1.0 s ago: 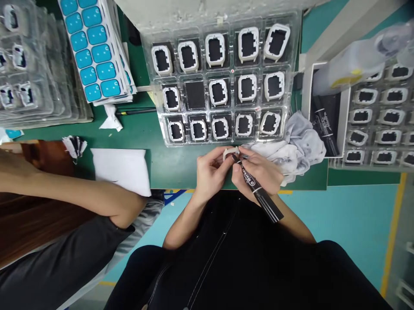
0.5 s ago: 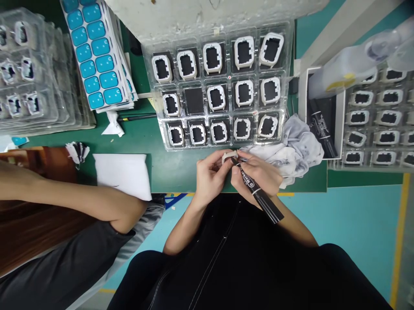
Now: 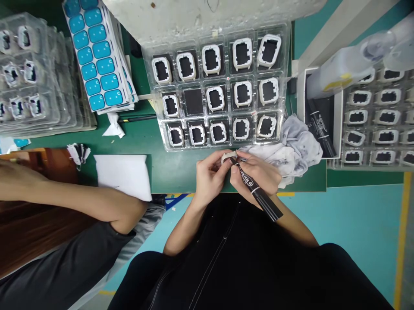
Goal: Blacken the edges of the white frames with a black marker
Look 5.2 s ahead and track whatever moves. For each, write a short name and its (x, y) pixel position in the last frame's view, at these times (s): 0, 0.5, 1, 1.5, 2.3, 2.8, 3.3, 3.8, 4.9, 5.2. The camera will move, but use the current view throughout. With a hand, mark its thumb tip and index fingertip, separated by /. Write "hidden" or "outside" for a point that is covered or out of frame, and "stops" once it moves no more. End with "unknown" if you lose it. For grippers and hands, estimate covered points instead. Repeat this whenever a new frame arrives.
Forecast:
black marker: (258, 191) (257, 191) (256, 191) (255, 190) (257, 191) (261, 192) (263, 190) (277, 202) (271, 192) (272, 196)
right hand: (233, 165)/(232, 171) (232, 164)/(232, 170) (231, 164)/(233, 171) (229, 167)/(232, 171) (233, 165)/(233, 173) (233, 167)/(232, 172) (232, 166)/(234, 170) (245, 178)/(251, 179) (238, 172)/(244, 173) (243, 174)/(248, 175)

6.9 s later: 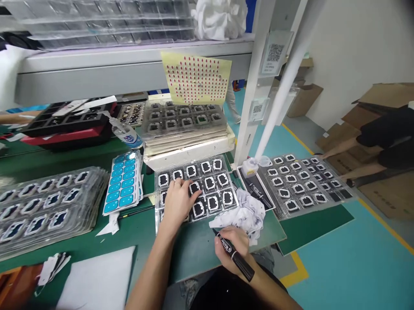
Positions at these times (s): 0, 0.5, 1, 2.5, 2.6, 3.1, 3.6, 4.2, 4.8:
black marker: (234, 255) (237, 255) (240, 252) (232, 248) stops
white plastic frame: (195, 188) (187, 194) (207, 228) stops
left hand: (198, 189)/(193, 182) (198, 193)/(190, 197) (215, 226)/(214, 226) (212, 230)/(216, 230) (212, 230)/(215, 232) (212, 231)/(214, 235) stops

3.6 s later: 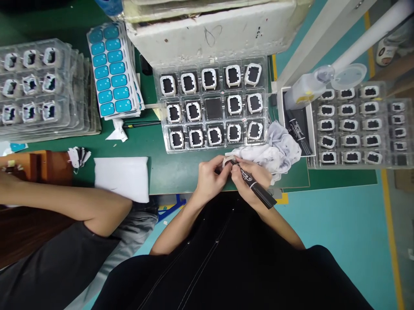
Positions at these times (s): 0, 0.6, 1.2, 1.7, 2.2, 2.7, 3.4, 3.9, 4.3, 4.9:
white plastic frame: (230, 160) (227, 162) (228, 161) (228, 162) (228, 162) (227, 162) (211, 105) (212, 106) (213, 108) (214, 110)
white plastic frame: (234, 104) (234, 104) (234, 104) (234, 104) (234, 104) (234, 104) (234, 104) (234, 104) (237, 108) (217, 155)
left hand: (231, 163)/(231, 168) (237, 164)/(231, 168) (232, 163)/(231, 169) (232, 163)/(231, 169) (231, 164)/(231, 170) (238, 165)/(232, 168) (217, 110)/(212, 104) (242, 110)/(229, 99) (243, 112)/(238, 101) (227, 163)/(219, 145)
right hand: (235, 166)/(235, 167) (237, 168)/(238, 170) (234, 167)/(235, 167) (235, 166)/(235, 168) (235, 166)/(234, 169) (237, 168)/(239, 171) (241, 170)/(243, 171) (238, 171)/(240, 171) (239, 170)/(241, 170) (241, 172)/(245, 172)

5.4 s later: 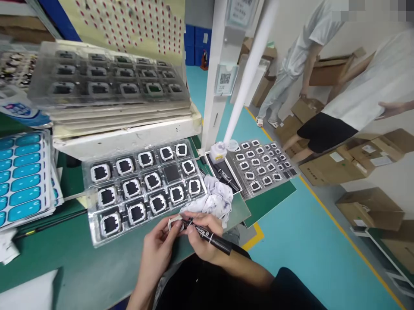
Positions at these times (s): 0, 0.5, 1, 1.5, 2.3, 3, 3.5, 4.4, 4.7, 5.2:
black marker: (209, 236) (209, 236) (203, 238) (200, 239) (199, 241) (199, 241) (200, 240) (203, 236) stops
right hand: (187, 229)/(192, 227) (188, 225)/(189, 223) (182, 226)/(178, 224) (180, 224)/(175, 226) (179, 225)/(176, 227) stops

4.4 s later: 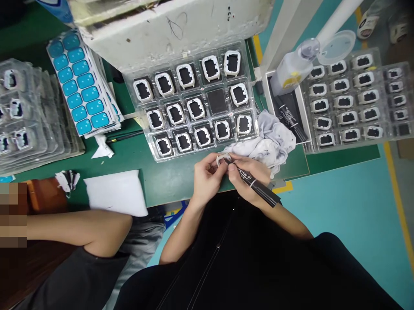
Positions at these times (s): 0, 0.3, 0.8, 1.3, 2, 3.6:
black marker: (255, 183) (254, 184) (253, 183) (255, 185) (259, 194) hidden
white plastic frame: (224, 159) (224, 158) (224, 159) (223, 160) (219, 162) (206, 150)
left hand: (233, 161)/(230, 161) (232, 161)/(230, 160) (229, 160)/(231, 160) (233, 163)/(230, 163) (228, 164)/(228, 162) (217, 150)/(216, 154)
right hand: (230, 165)/(229, 166) (229, 166)/(228, 164) (229, 164)/(229, 167) (230, 166)/(230, 168) (233, 175)/(234, 173) unknown

